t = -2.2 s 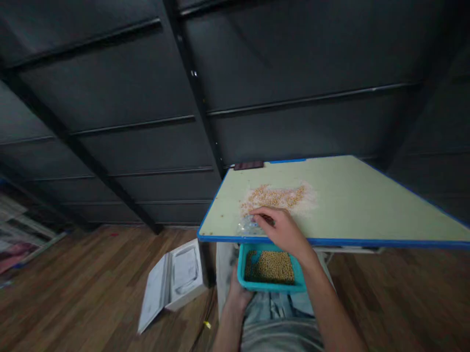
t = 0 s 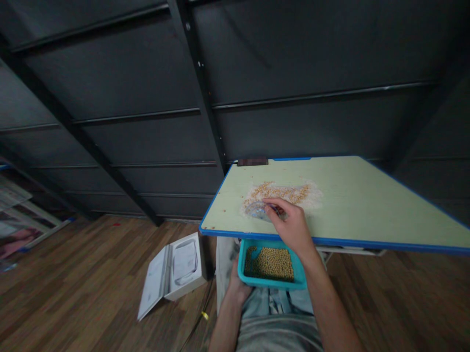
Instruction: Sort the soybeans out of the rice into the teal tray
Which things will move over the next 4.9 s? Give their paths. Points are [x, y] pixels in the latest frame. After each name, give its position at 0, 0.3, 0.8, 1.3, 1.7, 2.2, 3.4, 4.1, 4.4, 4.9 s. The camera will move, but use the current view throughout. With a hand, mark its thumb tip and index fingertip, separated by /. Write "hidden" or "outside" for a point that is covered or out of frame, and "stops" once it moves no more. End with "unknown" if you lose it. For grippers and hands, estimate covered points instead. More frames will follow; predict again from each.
clear plastic scraper: [256, 209] [256, 209] [258, 206] [256, 209] [255, 209] [256, 209] [261, 205] [256, 210] [254, 211] [250, 220]
right hand: [268, 208]/[261, 202] [268, 209]/[261, 202] [270, 206]/[264, 199] [268, 207]/[261, 202] [268, 208]/[261, 202] [268, 208]/[261, 202] [271, 205]/[264, 199] [267, 208]/[259, 203] [264, 210]/[256, 205] [260, 216]/[251, 212]

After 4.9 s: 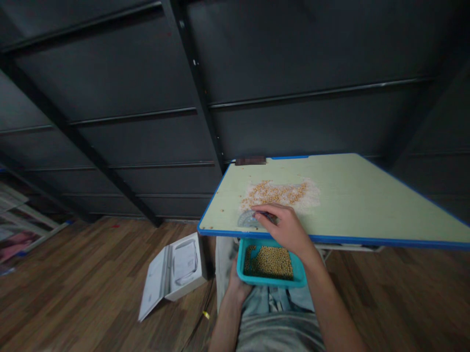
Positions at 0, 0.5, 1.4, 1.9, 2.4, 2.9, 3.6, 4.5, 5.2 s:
clear plastic scraper: [248, 220] [248, 223] [253, 213] [250, 218] [250, 218] [252, 215] [266, 200] [264, 201] [261, 205]
right hand: [258, 216]/[249, 211] [258, 218]/[249, 214] [263, 210]/[256, 206] [260, 216]/[254, 212] [260, 215]/[253, 210] [262, 211]/[254, 208] [278, 200]/[269, 194] [278, 203]/[266, 194] [272, 204]/[262, 197]

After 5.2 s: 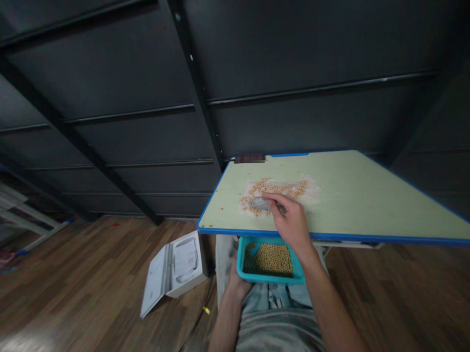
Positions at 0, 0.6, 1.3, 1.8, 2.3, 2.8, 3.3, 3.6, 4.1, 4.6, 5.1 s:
clear plastic scraper: [261, 203] [257, 210] [254, 215] [251, 220] [253, 214] [254, 211] [251, 217] [250, 218] [249, 220] [252, 215] [252, 213]
right hand: [272, 202]/[261, 195] [270, 206]/[259, 201] [266, 209]/[257, 205] [264, 213]/[253, 210] [265, 209]/[256, 205] [266, 207]/[256, 204] [263, 211]/[253, 207] [263, 212]/[253, 209] [262, 214]/[253, 210] [263, 210]/[253, 206] [263, 209]/[254, 205]

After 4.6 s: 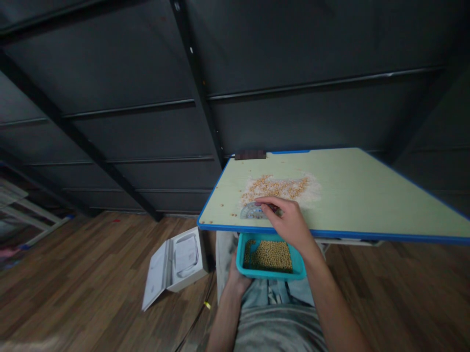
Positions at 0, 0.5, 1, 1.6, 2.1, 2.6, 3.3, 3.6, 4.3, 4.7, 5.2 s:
clear plastic scraper: [252, 211] [252, 209] [249, 215] [249, 217] [250, 217] [251, 213] [260, 199] [259, 200] [256, 204] stops
right hand: [263, 207]/[253, 203] [263, 206]/[254, 202] [262, 209]/[252, 205] [261, 212]/[251, 208] [262, 212]/[252, 208] [261, 208]/[252, 205] [274, 198]/[265, 192] [272, 200]/[263, 194] [270, 202]/[260, 196] stops

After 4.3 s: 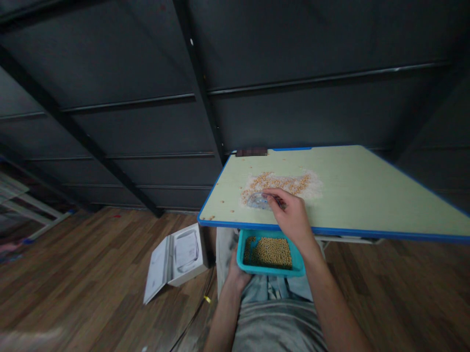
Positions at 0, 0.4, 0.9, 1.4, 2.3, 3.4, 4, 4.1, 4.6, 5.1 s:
clear plastic scraper: [257, 200] [256, 201] [256, 201] [255, 203] [252, 208] [252, 209] [253, 205] [254, 205] [252, 208] [255, 203]
right hand: [271, 199]/[261, 193] [270, 199]/[260, 194] [269, 199]/[259, 195] [268, 200]/[259, 195] [265, 202]/[256, 202] [264, 203]/[255, 201] [266, 200]/[257, 197] stops

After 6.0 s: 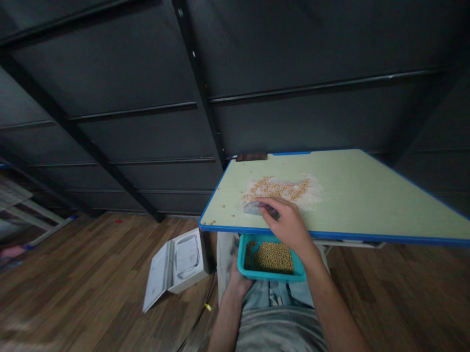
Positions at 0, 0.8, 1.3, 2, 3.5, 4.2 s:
right hand: [263, 210]/[252, 202] [269, 203]/[259, 196] [269, 204]/[259, 196] [262, 211]/[253, 205] [262, 210]/[252, 205] [260, 214]/[250, 208]

